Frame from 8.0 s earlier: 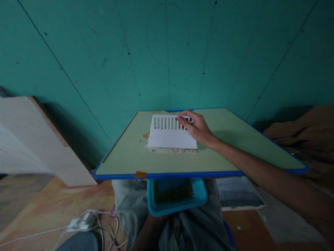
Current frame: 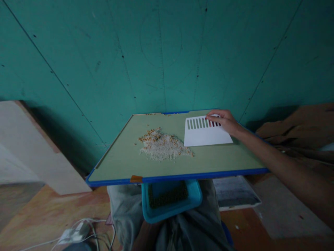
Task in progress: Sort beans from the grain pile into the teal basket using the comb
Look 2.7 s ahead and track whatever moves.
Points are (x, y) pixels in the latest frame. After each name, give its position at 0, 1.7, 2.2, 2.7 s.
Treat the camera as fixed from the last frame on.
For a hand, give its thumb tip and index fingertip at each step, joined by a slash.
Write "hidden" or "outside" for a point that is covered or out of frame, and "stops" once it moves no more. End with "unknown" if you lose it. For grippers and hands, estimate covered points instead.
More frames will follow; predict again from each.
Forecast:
white slotted plastic comb: (207, 131) (207, 139) (205, 144) (198, 151)
teal plastic basket: hidden hidden (175, 197) (191, 200)
right hand: (206, 117)/(206, 119) (204, 123)/(204, 124) (202, 127)/(203, 130) (198, 136)/(198, 138)

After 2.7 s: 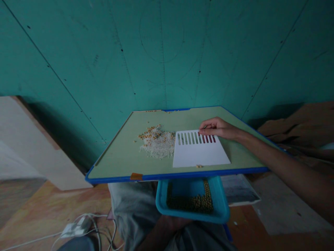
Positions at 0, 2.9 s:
white slotted plastic comb: (199, 149) (161, 152)
teal plastic basket: (192, 198) (175, 191)
pile of rice and beans: (159, 143) (149, 143)
left hand: (186, 189)/(198, 197) (164, 186)/(171, 187)
right hand: (200, 133)/(200, 136) (176, 156)/(174, 154)

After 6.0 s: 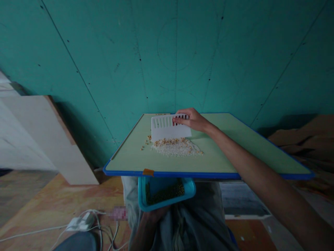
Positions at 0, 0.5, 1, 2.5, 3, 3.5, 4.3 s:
white slotted plastic comb: (171, 128) (171, 130) (170, 130) (160, 134) (157, 138) (153, 137) (151, 142)
teal plastic basket: hidden (165, 191) (166, 190) (166, 190) (153, 195) (138, 200) hidden
pile of rice and beans: (174, 146) (175, 148) (175, 148) (175, 151) (178, 152) (173, 154) hidden
right hand: (173, 120)/(174, 124) (174, 122)/(175, 125) (172, 121)/(172, 125) (163, 126)/(163, 130) (160, 128)/(160, 131) (157, 128)/(156, 131) (152, 131)/(153, 132)

